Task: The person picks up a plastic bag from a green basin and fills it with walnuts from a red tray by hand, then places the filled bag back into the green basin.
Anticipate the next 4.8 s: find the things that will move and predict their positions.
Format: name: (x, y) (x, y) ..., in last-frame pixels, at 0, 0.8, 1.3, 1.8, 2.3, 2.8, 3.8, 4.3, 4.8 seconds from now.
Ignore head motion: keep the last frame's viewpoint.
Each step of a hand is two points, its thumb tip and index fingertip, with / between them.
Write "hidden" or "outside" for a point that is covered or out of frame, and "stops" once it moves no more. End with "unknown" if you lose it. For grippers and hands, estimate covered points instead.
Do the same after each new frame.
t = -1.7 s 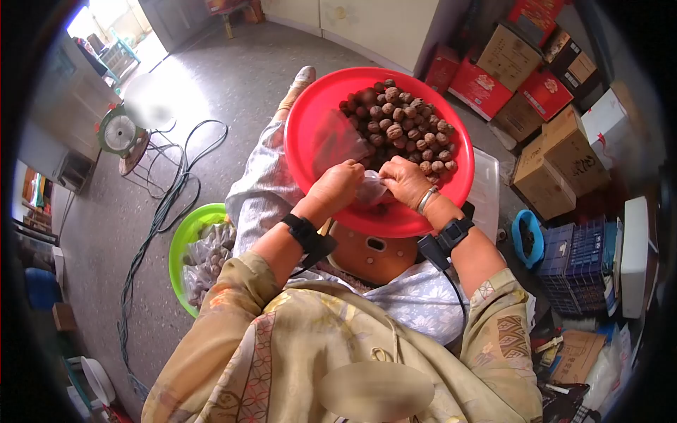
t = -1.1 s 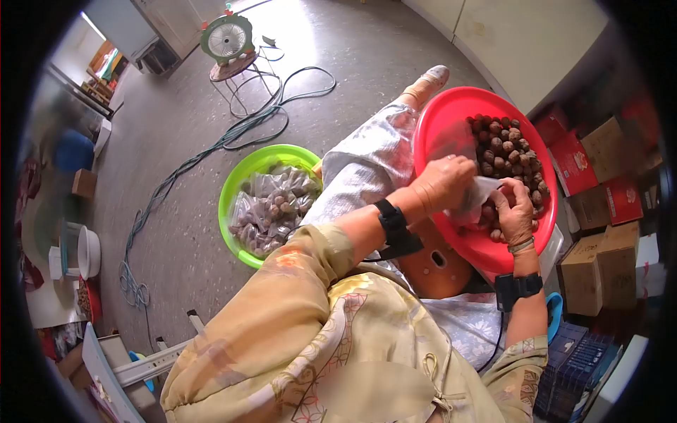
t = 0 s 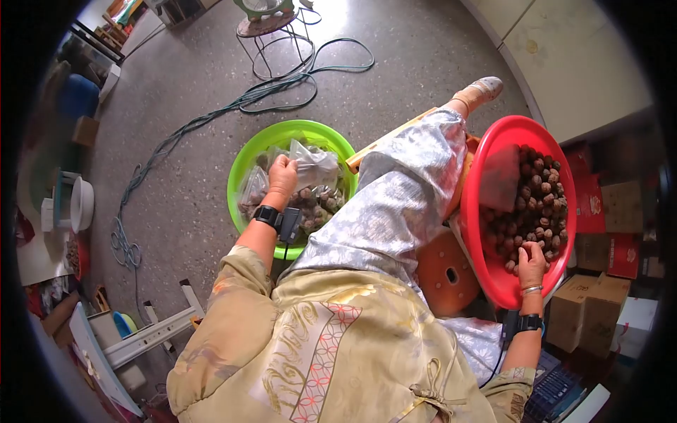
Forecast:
clear plastic bag of walnuts: (312, 167) (326, 180) (326, 181) (324, 183) (331, 184) (336, 178) (327, 177) (334, 179) (334, 180)
left hand: (294, 160)/(290, 166) (320, 179)/(314, 182) (317, 180)/(312, 183) (310, 179)/(305, 183) (321, 172)/(316, 173) (330, 160)/(326, 160) (310, 167)/(307, 171) (323, 167)/(319, 159) (329, 193)/(339, 172)

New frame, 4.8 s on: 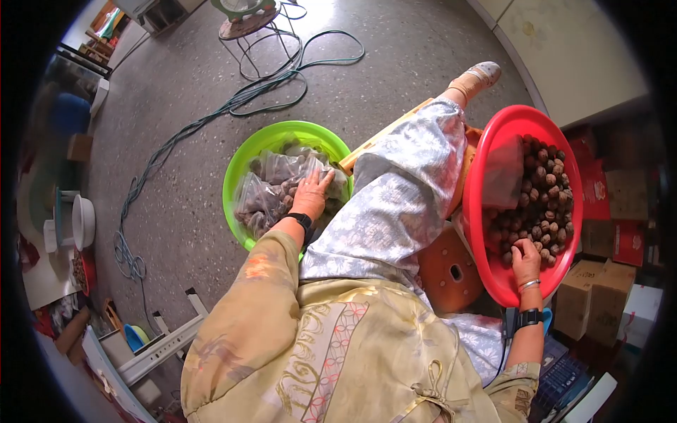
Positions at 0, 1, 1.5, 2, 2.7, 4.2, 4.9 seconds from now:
clear plastic zip bag: (502, 174) (502, 174) (502, 174) (506, 182) (497, 172) (532, 237) (514, 216)
left hand: (324, 194)/(333, 172) (338, 164)/(337, 160) (512, 209)/(513, 201) (493, 215)/(520, 210) (486, 204)/(485, 193) (541, 243)/(534, 246) (532, 210)/(533, 211)
right hand: (515, 248)/(518, 245) (525, 248)/(528, 245) (532, 254)/(532, 248) (529, 255)/(530, 248) (529, 258)/(529, 248) (542, 244)/(536, 243) (535, 242)/(532, 242)

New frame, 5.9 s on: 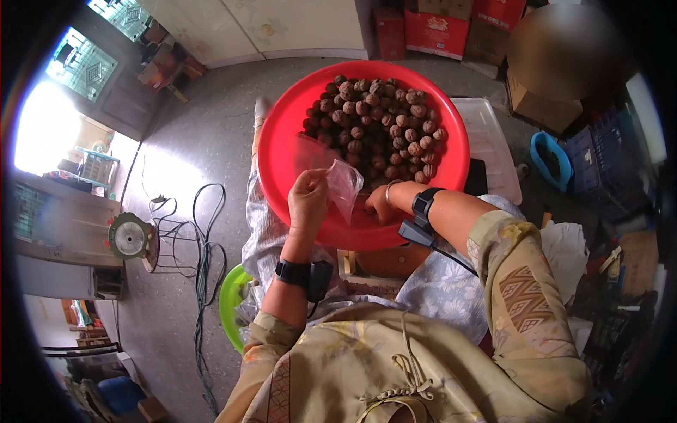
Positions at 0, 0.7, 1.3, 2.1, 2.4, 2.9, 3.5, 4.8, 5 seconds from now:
brown walnut: hidden (363, 165) (354, 174) (348, 170) (344, 178) hidden hidden hidden hidden
right hand: (382, 222)/(371, 211) (365, 177)/(363, 164) (350, 188)/(348, 170) (346, 172)/(354, 168) (341, 169)/(351, 171) (407, 185)/(399, 179) (407, 210)/(398, 205) (346, 155)/(361, 168) (352, 163)/(363, 162)

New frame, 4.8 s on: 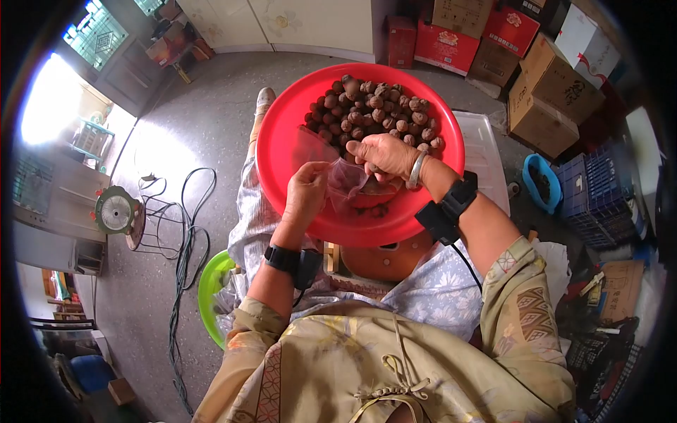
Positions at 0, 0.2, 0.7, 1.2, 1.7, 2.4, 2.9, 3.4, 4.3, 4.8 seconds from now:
brown walnut: (357, 150) (360, 161) (345, 166) hidden hidden hidden hidden hidden hidden hidden
brown walnut: hidden hidden hidden hidden hidden hidden (375, 186) (355, 158) (354, 152) (362, 149)
right hand: (348, 149)/(360, 164) (353, 158)/(362, 159) (341, 164)/(348, 161) (376, 177)/(367, 164) (380, 191)/(366, 174) (387, 216)/(381, 208) (370, 190)/(385, 192) (350, 159)/(351, 154) (350, 151)/(358, 157) (357, 148)/(367, 154)

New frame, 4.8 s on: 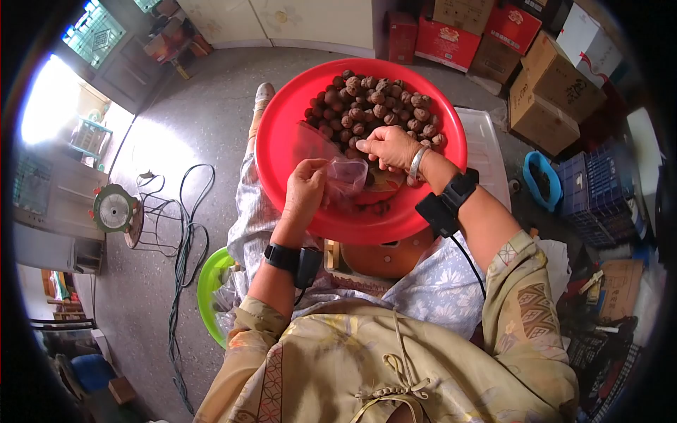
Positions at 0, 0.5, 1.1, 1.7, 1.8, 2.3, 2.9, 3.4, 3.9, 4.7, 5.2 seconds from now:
right hand: (358, 145)/(368, 151) (359, 154)/(370, 158) (349, 142)/(355, 147) (382, 197)/(375, 189) (386, 202)/(381, 195) (375, 180)/(379, 171) (353, 169)/(365, 162) (359, 166)/(361, 167) (401, 143)/(403, 138) (369, 149)/(373, 146) (376, 175)/(375, 167)

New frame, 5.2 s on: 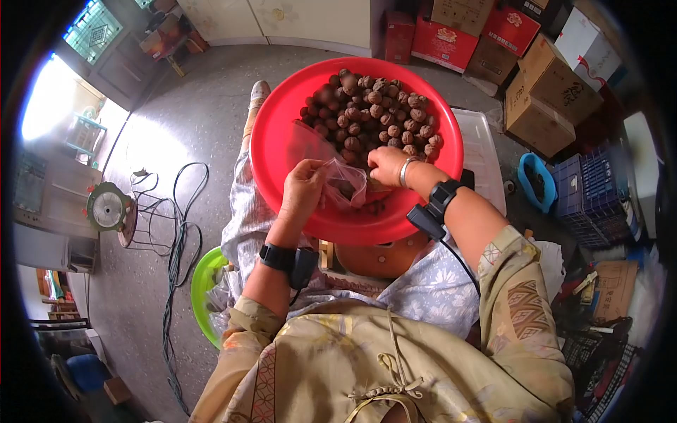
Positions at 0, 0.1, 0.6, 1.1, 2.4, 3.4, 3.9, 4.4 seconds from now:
right hand: (371, 176)/(371, 168) (371, 187)/(367, 179) (387, 204)/(377, 198) (376, 177)/(376, 173) (409, 137)/(417, 130) (408, 136)/(411, 123) (411, 151)/(412, 138) (395, 144)/(386, 126)

